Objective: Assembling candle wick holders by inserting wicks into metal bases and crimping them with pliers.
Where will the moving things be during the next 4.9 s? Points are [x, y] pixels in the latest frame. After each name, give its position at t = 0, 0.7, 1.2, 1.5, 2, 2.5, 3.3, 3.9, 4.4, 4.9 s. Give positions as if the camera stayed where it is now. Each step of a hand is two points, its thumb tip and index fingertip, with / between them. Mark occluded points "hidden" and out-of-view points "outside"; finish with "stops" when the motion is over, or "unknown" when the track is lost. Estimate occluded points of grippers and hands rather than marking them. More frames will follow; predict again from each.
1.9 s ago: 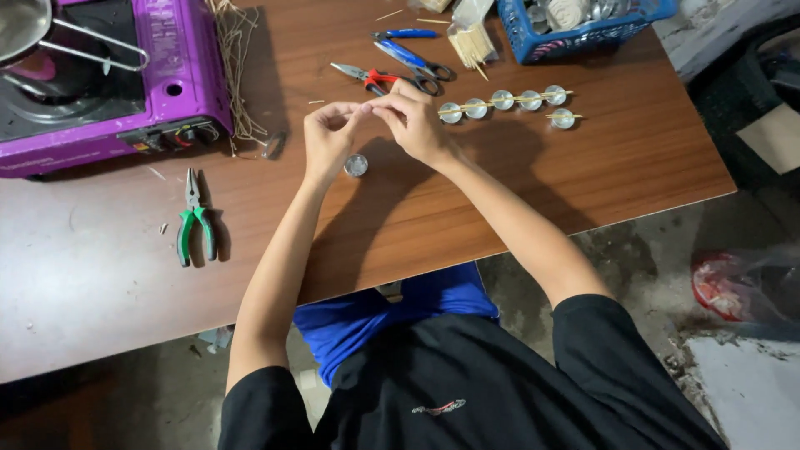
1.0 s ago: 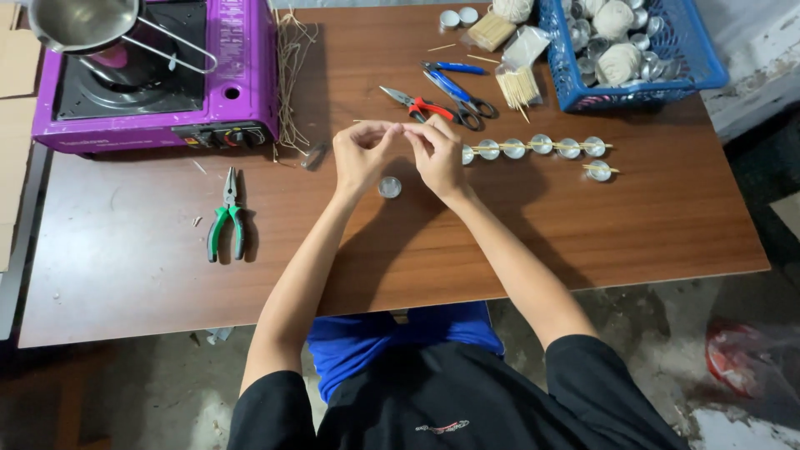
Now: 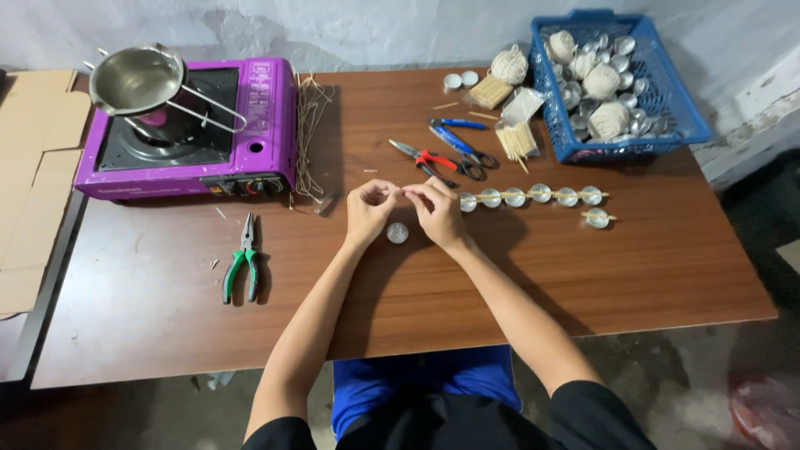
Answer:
pair of wooden toothpicks: [402, 190] [407, 188] [408, 187] [405, 188] [402, 192] [398, 194] [401, 196] [400, 203] [412, 191] [423, 186]
short piece of wick: [370, 170] [370, 170] [370, 170] [370, 170] [370, 170] hidden hidden hidden [377, 192] hidden
left hand: [402, 190]/[400, 189] [380, 178]/[393, 182] [346, 173]/[359, 189] [350, 174]/[361, 187] [360, 171]/[368, 182] [370, 174]/[372, 166] [372, 178]/[366, 176] [381, 171]/[383, 161] [377, 175]/[377, 166] [402, 188]/[399, 182]
right hand: [407, 191]/[404, 188] [413, 190]/[410, 188] [413, 189]/[411, 187] [409, 190]/[406, 188] [404, 194]/[403, 190] [401, 196]/[399, 190] [407, 198]/[403, 194] [406, 205]/[403, 202] [408, 196]/[410, 191] [417, 186]/[426, 187]

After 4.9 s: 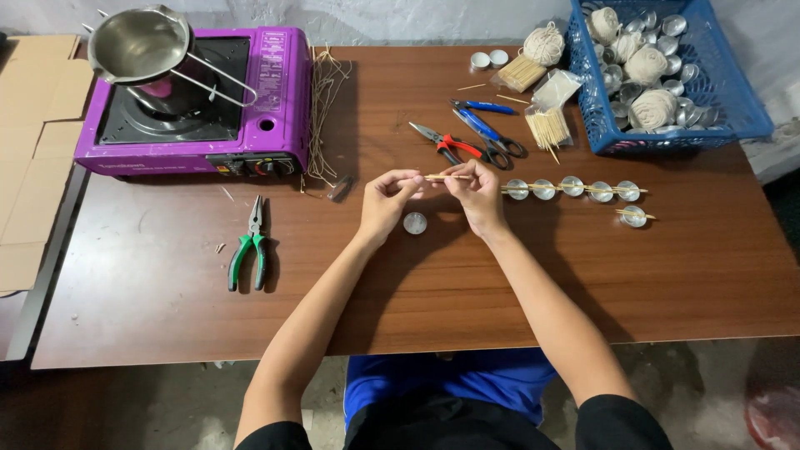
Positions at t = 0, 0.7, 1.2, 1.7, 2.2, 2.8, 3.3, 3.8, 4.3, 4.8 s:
pair of wooden toothpicks: [446, 177] [445, 176] [441, 180] [439, 181] [431, 184] stops
right hand: [440, 178]/[449, 178] [441, 179]/[451, 179] [437, 182]/[448, 182] [434, 183]/[445, 186] [432, 188]/[443, 190] [427, 191]/[438, 193] [429, 190]/[440, 192] [433, 188]/[441, 187] [429, 191]/[433, 184] [430, 187]/[432, 179]

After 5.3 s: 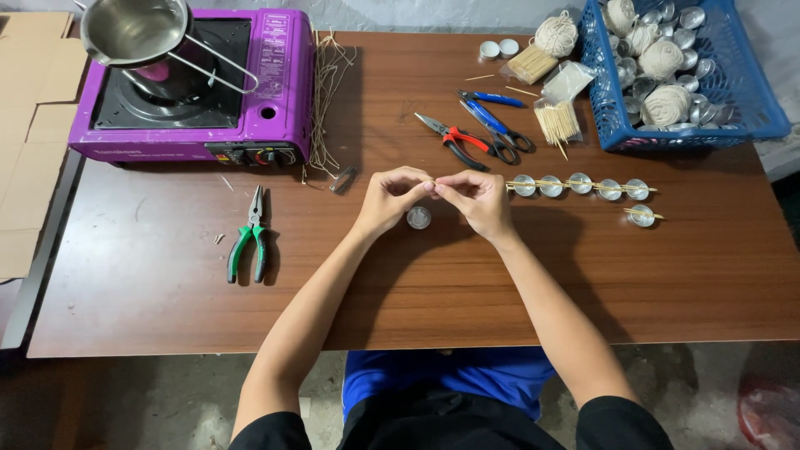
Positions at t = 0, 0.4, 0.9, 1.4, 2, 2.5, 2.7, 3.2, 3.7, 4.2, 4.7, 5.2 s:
left hand: [437, 186]/[438, 182] [430, 179]/[432, 178] [423, 172]/[423, 171] [433, 172]/[434, 172] [425, 172]/[425, 171] [430, 173]/[430, 171] [432, 177]/[434, 172] [439, 180]/[435, 170] [436, 181]/[432, 174] [437, 183]/[433, 174] [440, 181]/[435, 172] [432, 176]/[427, 170]
right hand: [434, 187]/[434, 178] [434, 182]/[434, 175] [430, 185]/[430, 177] [433, 180]/[433, 176] [431, 185]/[434, 170] [431, 184]/[432, 174] [437, 180]/[436, 172] [441, 178]/[440, 175] [441, 177]/[437, 172] [440, 179]/[436, 173] [440, 177]/[438, 174] [435, 183]/[442, 160]

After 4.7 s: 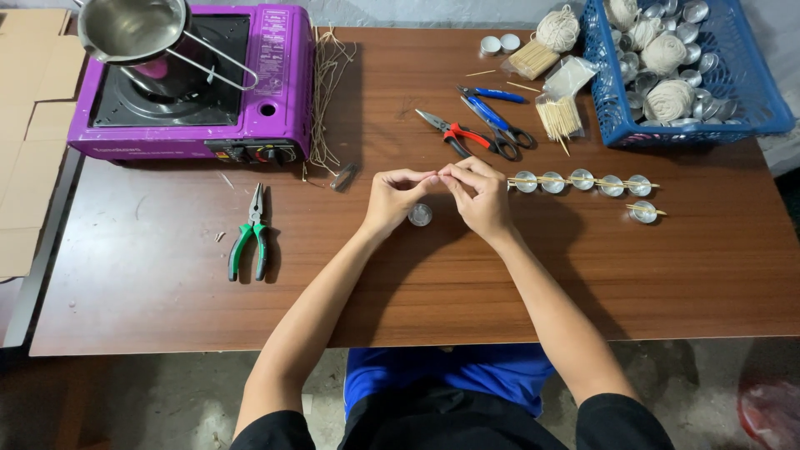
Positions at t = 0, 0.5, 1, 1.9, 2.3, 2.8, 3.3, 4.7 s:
pair of wooden toothpicks: [440, 174] [446, 169] [437, 167] [436, 172] [425, 181] [422, 205] [424, 212] [425, 215]
short piece of wick: hidden [437, 168] [428, 165] [431, 174] [417, 179] [417, 204] [419, 211] [420, 214]
left hand: [441, 179]/[436, 170] [433, 174]/[428, 167] [423, 168]/[419, 159] [422, 180]/[427, 176] [409, 183]/[409, 177] [407, 216]/[405, 203] [408, 225]/[405, 213] [407, 227]/[405, 216]
right hand: [441, 175]/[439, 171] [436, 181]/[443, 157] [445, 173]/[447, 161] [447, 171]/[448, 163] [439, 180]/[437, 175] [438, 205]/[434, 203] [435, 212]/[434, 211] [438, 216]/[436, 213]

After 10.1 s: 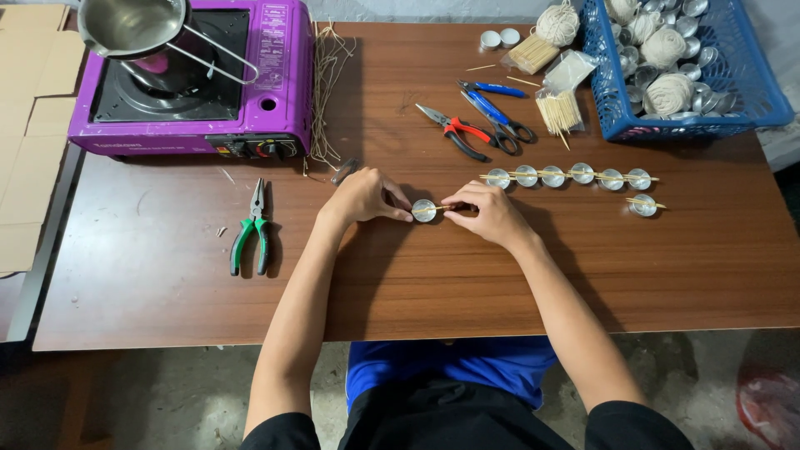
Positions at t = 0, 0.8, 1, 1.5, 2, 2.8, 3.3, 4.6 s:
small metal tealight cup: [424, 210] [424, 210] [425, 208] [481, 203] [610, 206] stops
pair of wooden toothpicks: [431, 209] [431, 207] [430, 207] [487, 203] [616, 207] stops
short piece of wick: [424, 209] [425, 208] [425, 207] [480, 202] [608, 205] stops
right hand: [445, 213]/[443, 205] [429, 228]/[430, 194] [427, 225]/[428, 197] [481, 221]/[483, 194] [600, 225]/[610, 197] [606, 223]/[617, 201] [607, 223]/[618, 199] [623, 209]/[631, 211]

